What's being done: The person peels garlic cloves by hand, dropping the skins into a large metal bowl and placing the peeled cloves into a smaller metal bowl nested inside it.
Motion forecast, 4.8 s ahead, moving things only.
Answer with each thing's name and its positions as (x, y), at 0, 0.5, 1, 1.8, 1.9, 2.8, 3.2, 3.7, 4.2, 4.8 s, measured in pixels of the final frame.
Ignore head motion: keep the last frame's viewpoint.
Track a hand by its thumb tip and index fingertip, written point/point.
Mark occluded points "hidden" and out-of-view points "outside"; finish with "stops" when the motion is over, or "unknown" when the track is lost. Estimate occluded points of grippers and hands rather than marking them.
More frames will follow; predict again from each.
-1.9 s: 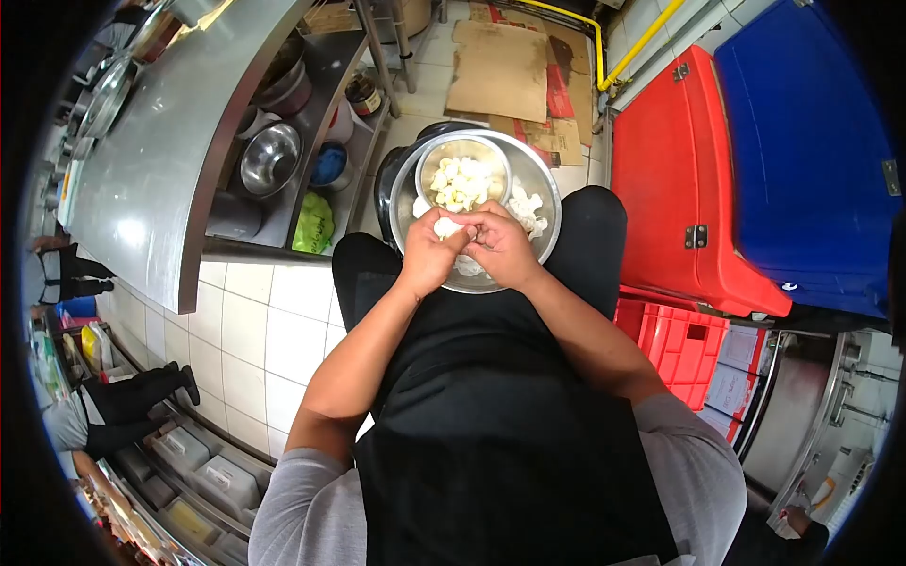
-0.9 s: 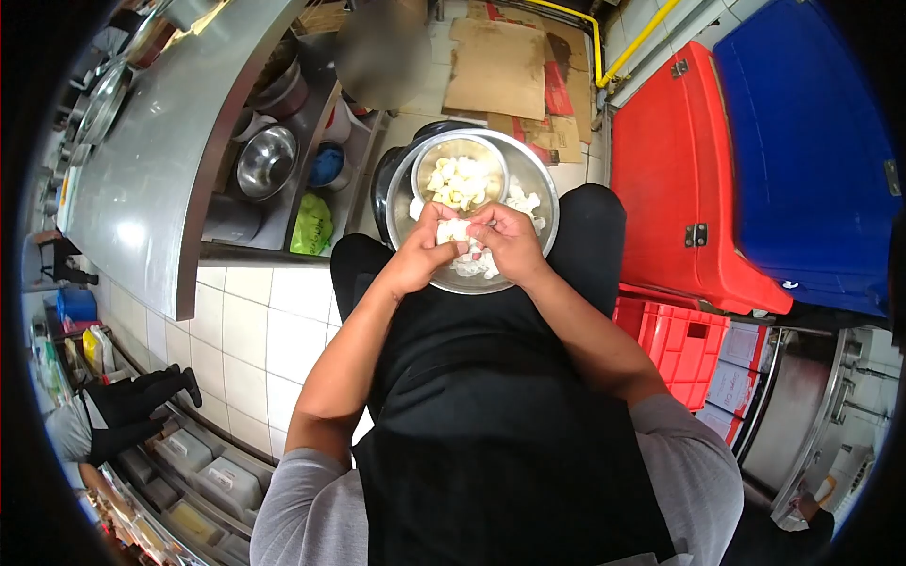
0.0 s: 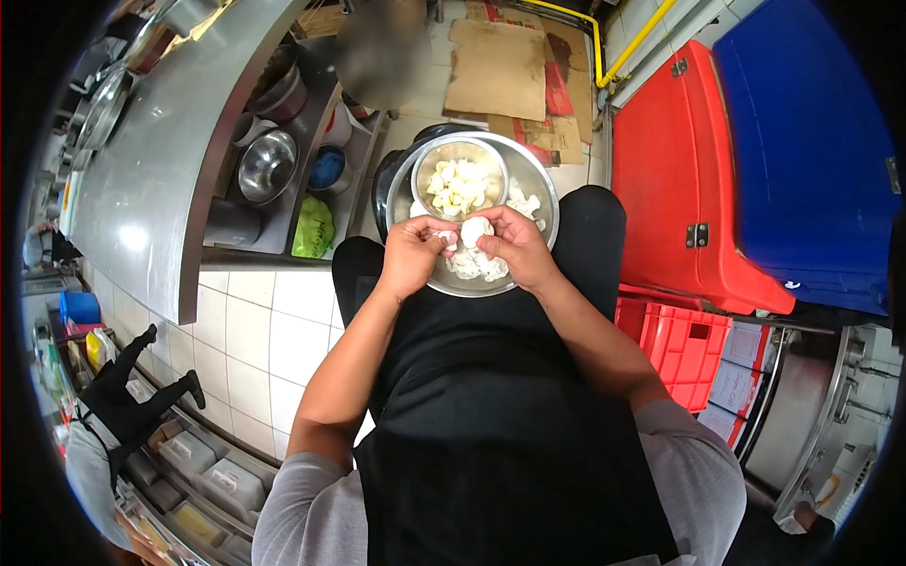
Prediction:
white garlic bulb: (476, 231) (474, 232) (458, 230) (458, 251) (457, 254) (477, 230) (476, 229) (455, 238) (460, 246) (455, 250)
left hand: (451, 242)/(457, 230) (474, 235)/(483, 224) (466, 229)/(462, 222) (462, 240)/(460, 228) (458, 240)/(461, 229) (457, 219)/(459, 231) (445, 234)/(438, 207) (445, 225)/(462, 227) (451, 231)/(465, 235) (443, 234)/(468, 234)
right hand: (473, 244)/(470, 218) (467, 251)/(485, 227) (469, 256)/(473, 231) (473, 249)/(468, 241) (474, 244)/(470, 243) (490, 239)/(472, 221) (473, 241)/(475, 217) (475, 241)/(471, 231) stops

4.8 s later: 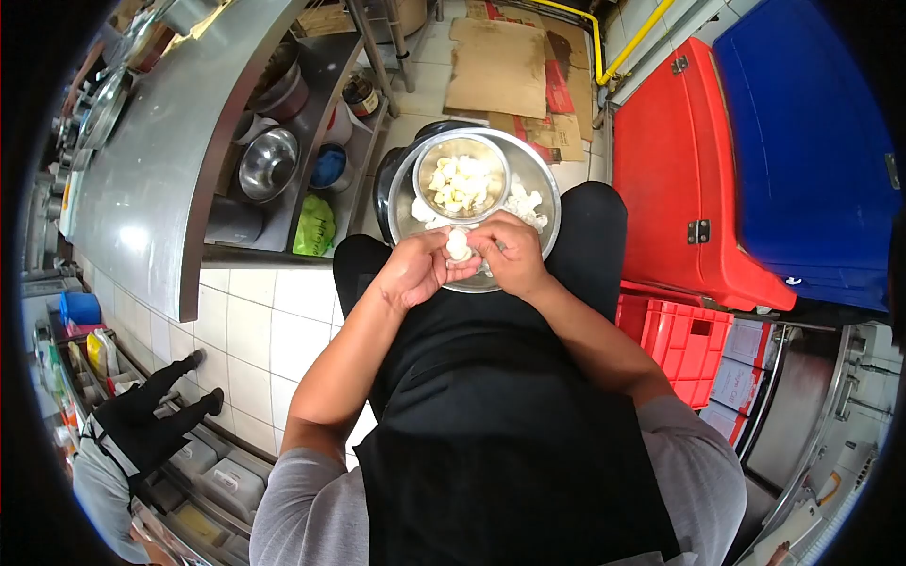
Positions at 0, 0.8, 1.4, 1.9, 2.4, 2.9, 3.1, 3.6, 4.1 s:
white garlic bulb: (457, 246) (452, 234) (467, 242) (470, 244) (456, 217) (446, 179) (441, 174) stops
left hand: (445, 231)/(471, 230) (457, 225)/(462, 221) (476, 263)/(466, 235) (476, 263)/(470, 238) (475, 227)/(475, 201) (448, 184)/(444, 172) (446, 180)/(444, 170) (454, 179)/(449, 164) (447, 179)/(447, 161)
right hand: (477, 238)/(472, 229) (474, 238)/(478, 217) (477, 248)/(470, 232) (488, 234)/(477, 225) (475, 207)/(473, 198) (459, 187)/(444, 169) (458, 181)/(441, 163) (469, 171)/(457, 164) (462, 168)/(453, 161)

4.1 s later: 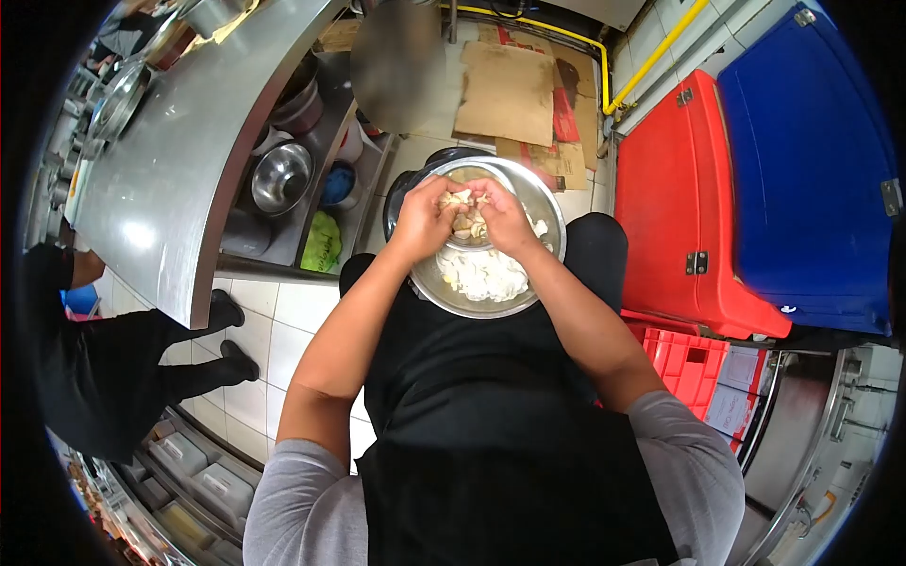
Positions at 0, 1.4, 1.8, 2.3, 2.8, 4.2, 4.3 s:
white garlic bulb: (459, 198) (465, 192) (465, 198) (472, 204) (428, 204) (418, 235) (422, 241)
left hand: (458, 207)/(459, 190) (476, 201)/(472, 185) (472, 200)/(469, 198) (474, 215)/(471, 198) (448, 211)/(439, 197) (434, 237)/(429, 231) (435, 248)/(431, 241)
right hand: (472, 196)/(464, 189) (483, 197)/(481, 188) (474, 206)/(476, 200) (475, 207)/(473, 189) (480, 214)/(478, 205) (500, 263)/(501, 263) (504, 253)/(506, 253)

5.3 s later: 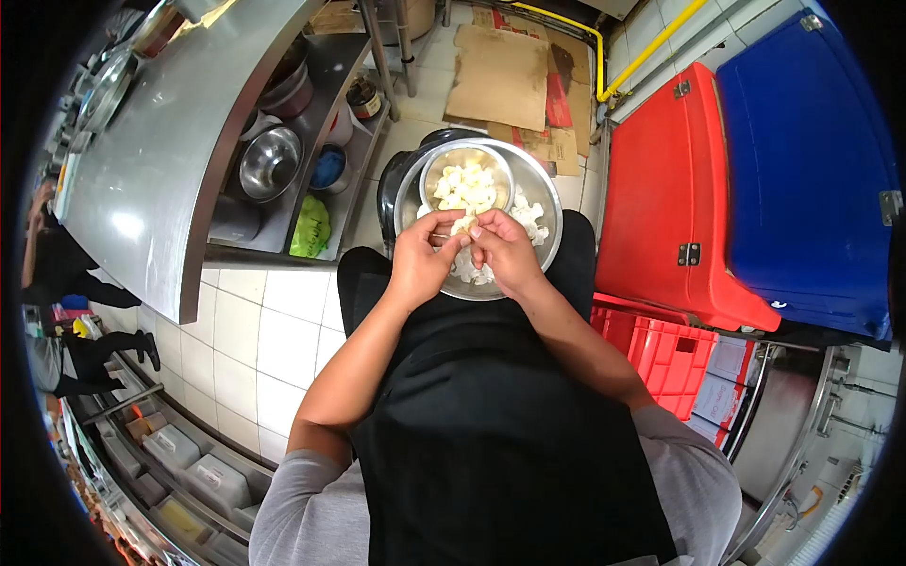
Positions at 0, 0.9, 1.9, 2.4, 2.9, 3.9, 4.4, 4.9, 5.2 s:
white garlic bulb: (464, 222) (459, 198) (461, 200) (463, 200) (463, 193) (452, 170) hidden hidden hidden
left hand: (465, 238)/(467, 218) (454, 205)/(462, 187) (461, 212)/(463, 197) (461, 202)/(460, 192) (467, 200)/(462, 191) (456, 170)/(457, 168) (464, 186)/(465, 188) (452, 255)/(450, 258) (460, 244)/(460, 249)
right hand: (473, 226)/(469, 225) (468, 188)/(471, 193) (470, 192)/(472, 198) (470, 191)/(469, 196) (468, 189)/(473, 193) (464, 166)/(467, 171) (467, 185)/(479, 187) (478, 200)/(487, 210) (480, 180)/(484, 191)

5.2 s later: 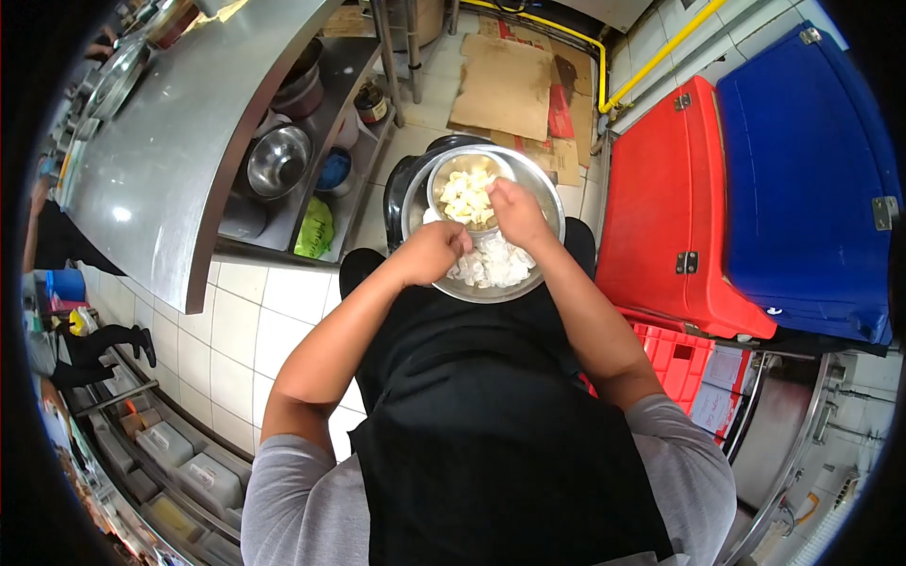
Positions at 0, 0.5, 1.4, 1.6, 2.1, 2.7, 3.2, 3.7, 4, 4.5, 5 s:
white garlic bulb: hidden hidden hidden hidden (482, 268) (479, 234) (481, 247) (480, 242) (480, 242) (461, 243) (472, 232)
left hand: (467, 247)/(466, 252) (468, 222)/(475, 233) (441, 237)/(442, 230) (452, 244)/(431, 246) (460, 256)/(451, 250) (473, 233)/(483, 233) (483, 234)/(474, 245) (488, 240)/(475, 241) (496, 235)/(490, 239) (465, 217)/(472, 232) (476, 227)/(484, 222)
right hand: (488, 185)/(491, 197) (491, 177)/(488, 179) (488, 267)/(482, 260) (484, 273)/(472, 252) (488, 285)/(491, 259) (482, 251)/(482, 225) (487, 252)/(498, 252) (491, 252)/(500, 256) (487, 243)/(481, 251) (526, 250)/(529, 241) (473, 251)/(487, 238)

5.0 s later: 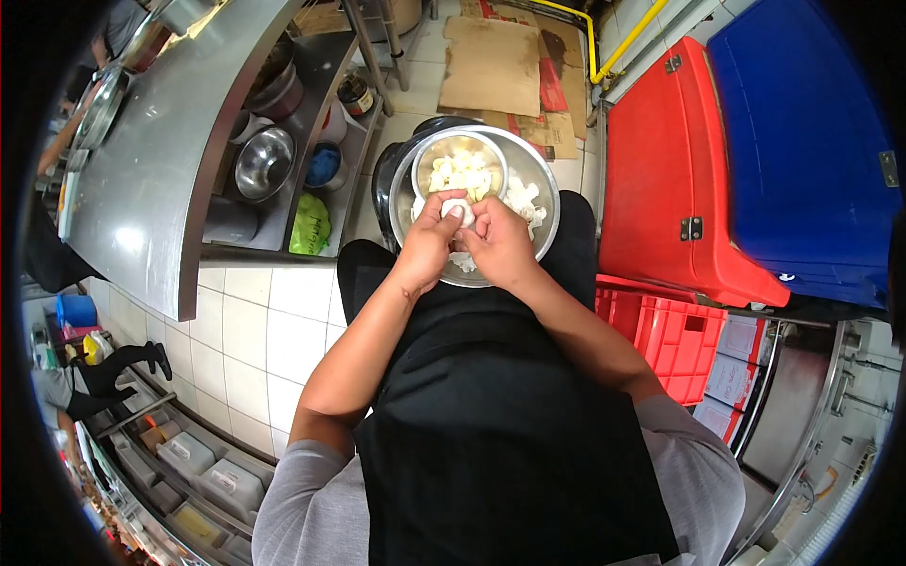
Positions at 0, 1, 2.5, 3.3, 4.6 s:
left hand: (460, 206)/(468, 201) (468, 205)/(463, 199) (456, 212)/(460, 213) (447, 215)/(453, 211) (455, 213)/(460, 203)
right hand: (460, 231)/(473, 217) (455, 237)/(453, 193) (456, 244)/(454, 212) (479, 221)/(477, 201) (462, 239)/(457, 188)

